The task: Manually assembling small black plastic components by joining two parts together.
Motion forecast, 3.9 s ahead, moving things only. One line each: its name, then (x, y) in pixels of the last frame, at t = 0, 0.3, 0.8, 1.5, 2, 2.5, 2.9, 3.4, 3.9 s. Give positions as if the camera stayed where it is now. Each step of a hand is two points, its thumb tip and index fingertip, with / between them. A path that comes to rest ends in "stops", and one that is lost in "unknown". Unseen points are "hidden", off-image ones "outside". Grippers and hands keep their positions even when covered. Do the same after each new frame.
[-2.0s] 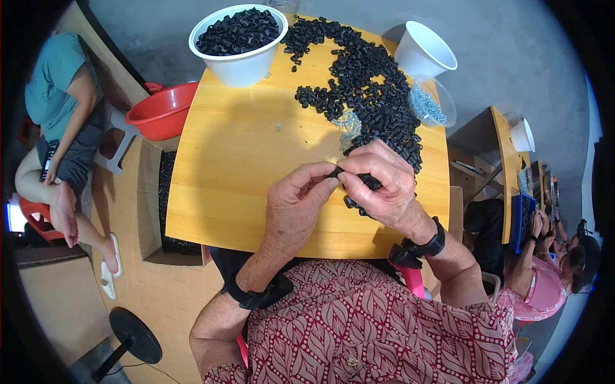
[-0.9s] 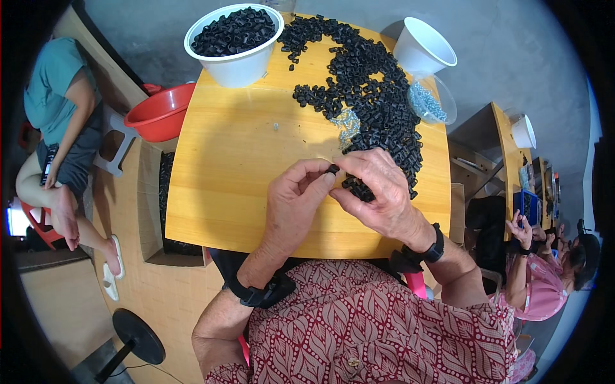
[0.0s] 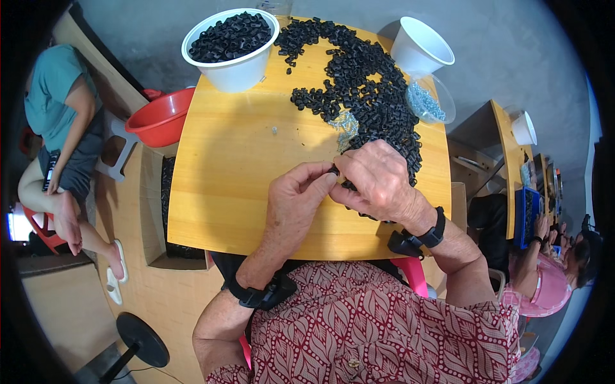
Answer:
small black plastic component: (333, 171) (333, 172) (330, 169) (331, 165) (269, 151) hidden hidden hidden hidden
left hand: (332, 176)/(332, 168) (330, 178)/(332, 175) (328, 175)/(332, 168) (322, 165)/(327, 157) (263, 161)/(262, 140) (148, 205)/(141, 194) (214, 193)/(218, 182) (264, 194)/(268, 187) (266, 196)/(270, 190)
right hand: (338, 185)/(343, 167) (337, 185)/(343, 169) (335, 179)/(341, 165) (334, 168)/(347, 165) (313, 171)/(312, 151) (354, 133)/(354, 125) (345, 94)/(348, 92) (319, 78)/(320, 76) (318, 112)/(312, 103)

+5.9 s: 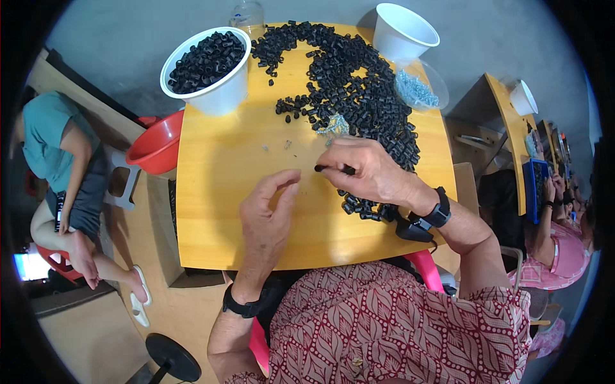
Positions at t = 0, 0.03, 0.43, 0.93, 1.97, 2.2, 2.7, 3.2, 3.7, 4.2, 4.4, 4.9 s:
small black plastic housing: (319, 168) (317, 170) (311, 183) (310, 194) (280, 187) (280, 186) (287, 187) (286, 187) (286, 192) stops
small metal spring: hidden hidden hidden hidden hidden (288, 166) (288, 188) hidden hidden hidden hidden hidden
left hand: (293, 186)/(294, 172) (296, 187)/(297, 172) (305, 188)/(306, 174) (307, 196)/(311, 186) (281, 195)/(278, 183) (281, 193)/(277, 181) (289, 193)/(284, 181) (287, 193)/(285, 182) (289, 197)/(287, 185) (282, 195)/(283, 185) stops
right hand: (331, 173)/(329, 165) (329, 175)/(326, 166) (319, 191)/(315, 178) (319, 202)/(310, 187) (300, 144)/(302, 139) (299, 164)/(299, 160) (294, 192)/(289, 186) (296, 194)/(292, 188) (292, 193)/(290, 185) (299, 204)/(293, 192) (298, 206)/(292, 194) (300, 178)/(294, 163)

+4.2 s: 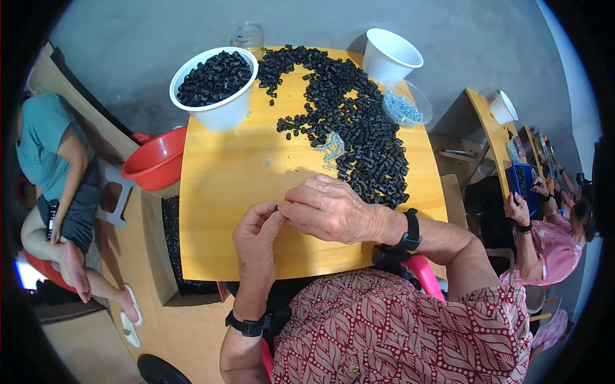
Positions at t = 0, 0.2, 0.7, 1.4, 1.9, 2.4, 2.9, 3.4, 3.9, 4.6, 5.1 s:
small black plastic housing: (276, 207) (277, 207) (279, 207) (278, 206) (278, 205) (280, 204) (284, 206) (297, 209) (302, 208) (305, 212) (305, 214)
small black plastic insert: hidden hidden hidden hidden hidden (303, 185) (297, 196) (301, 200) (311, 202) (308, 211) hidden
left hand: (280, 213)/(280, 203) (281, 213)/(283, 204) (280, 213)/(279, 204) (277, 212)/(275, 205) (279, 212)/(275, 203) (280, 210)/(276, 201) (286, 212)/(285, 202) (298, 217)/(298, 204) (303, 215)/(304, 203) (309, 219)/(305, 206) (309, 219)/(304, 207)
right hand: (297, 221)/(292, 209) (296, 223)/(291, 211) (298, 196)/(291, 182) (296, 168)/(296, 161) (302, 180)/(297, 172) (311, 188)/(306, 178) (305, 200)/(301, 194) (309, 209)/(303, 200) (319, 207)/(313, 197) (317, 213)/(312, 207) (318, 211)/(314, 210)

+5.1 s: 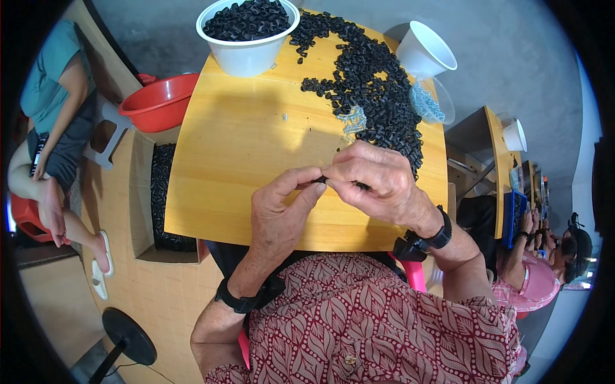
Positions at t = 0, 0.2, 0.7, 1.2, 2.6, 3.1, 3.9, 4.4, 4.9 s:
small black plastic housing: (320, 180) (318, 179) (322, 178) (320, 177) (321, 176) (319, 178) (320, 177) (319, 177) (141, 167)
left hand: (322, 187)/(318, 173) (321, 186)/(316, 172) (322, 186)/(319, 172) (317, 183)/(316, 171) (320, 181)/(319, 172) (316, 185)/(315, 177) (316, 180)/(319, 174) (311, 180)/(311, 161) (145, 175)/(138, 157)
right hand: (336, 179)/(334, 176) (336, 182)/(330, 176) (339, 181)/(331, 171) (333, 183)/(327, 173) (325, 186)/(328, 170) (322, 190)/(326, 169) (321, 186)/(332, 178) (318, 185)/(333, 179) (321, 175)/(317, 158)

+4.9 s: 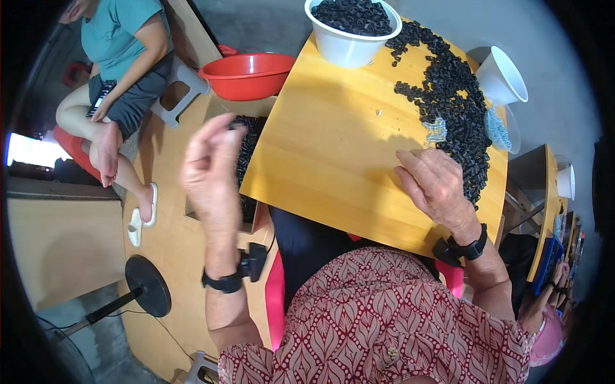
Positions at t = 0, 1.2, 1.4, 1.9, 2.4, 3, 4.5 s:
pile of black plastic parts: (455, 110) (455, 110) (455, 110) (455, 110) (455, 110) (455, 110) (459, 135)
left hand: (235, 136)/(230, 118) (372, 183)/(377, 173) (372, 187)/(377, 178) (369, 192)/(373, 180) (367, 199)/(371, 183) (358, 199)/(366, 179) (360, 188)/(367, 170)
right hand: (401, 173)/(402, 156) (433, 113)/(437, 109) (419, 100)/(421, 94) (408, 99)/(409, 94) (447, 138)/(449, 133) (469, 198)/(484, 170) (467, 186)/(480, 162)

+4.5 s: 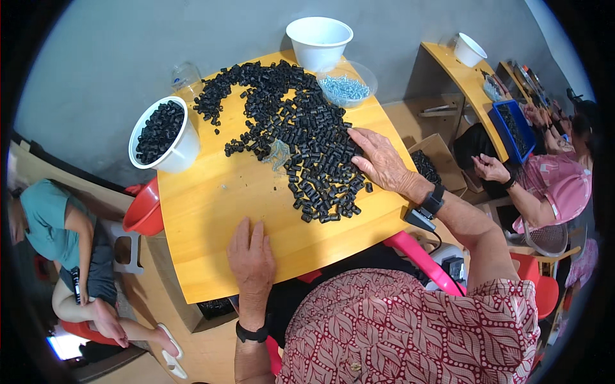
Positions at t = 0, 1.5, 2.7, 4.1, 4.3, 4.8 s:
pile of black plastic parts: (307, 132) (305, 130) (298, 146) (291, 140) stops
left hand: (263, 239)/(256, 224) (354, 239)/(349, 202) (327, 241)/(308, 205) (292, 221)/(285, 211) (299, 226)/(290, 211) (293, 227)/(289, 214)
right hand: (354, 160)/(351, 131) (328, 159)/(336, 126) unknown

